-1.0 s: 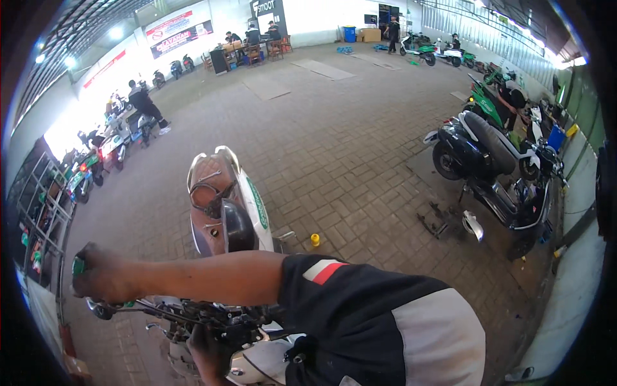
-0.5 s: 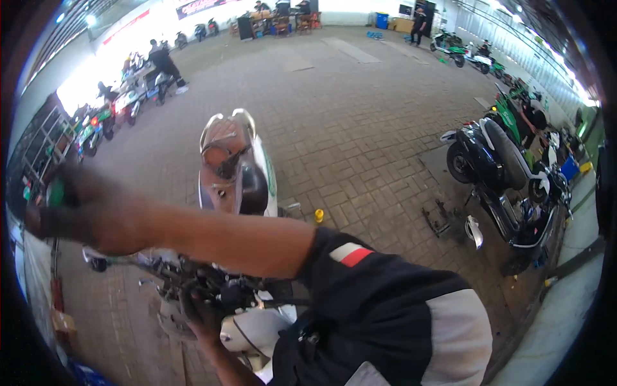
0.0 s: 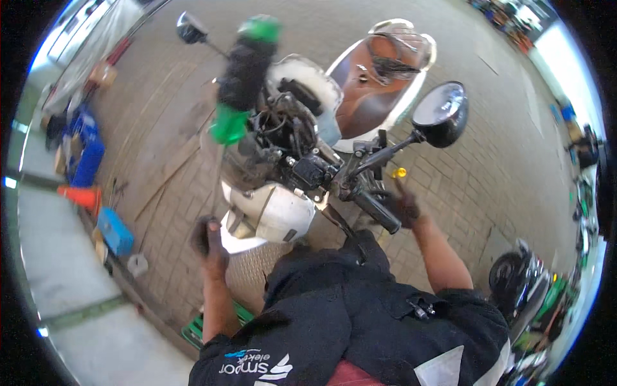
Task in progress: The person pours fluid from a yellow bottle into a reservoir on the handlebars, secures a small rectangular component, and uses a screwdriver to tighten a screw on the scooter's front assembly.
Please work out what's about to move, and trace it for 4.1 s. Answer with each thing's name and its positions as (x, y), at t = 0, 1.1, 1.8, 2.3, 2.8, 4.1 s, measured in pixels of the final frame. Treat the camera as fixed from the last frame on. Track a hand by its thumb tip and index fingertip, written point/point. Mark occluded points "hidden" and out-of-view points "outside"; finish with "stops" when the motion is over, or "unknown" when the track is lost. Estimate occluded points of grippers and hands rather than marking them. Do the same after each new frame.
green and black screwdriver: (233, 116) hidden hidden hidden (336, 158) (336, 158)
scooter handlebar assembly with mirrors: (301, 154) (301, 142) (291, 136) (282, 136) (233, 142) (208, 180)
left hand: (211, 223)/(216, 224) (362, 205)/(355, 205) (330, 287)/(327, 289) (327, 315)/(320, 317) (346, 223)/(319, 230) (299, 244)/(282, 261)
right hand: (403, 179)/(380, 185) (368, 224)/(362, 233) (361, 215)/(358, 225) (363, 194)/(353, 188) (450, 219)/(451, 217) (491, 168)/(489, 171)

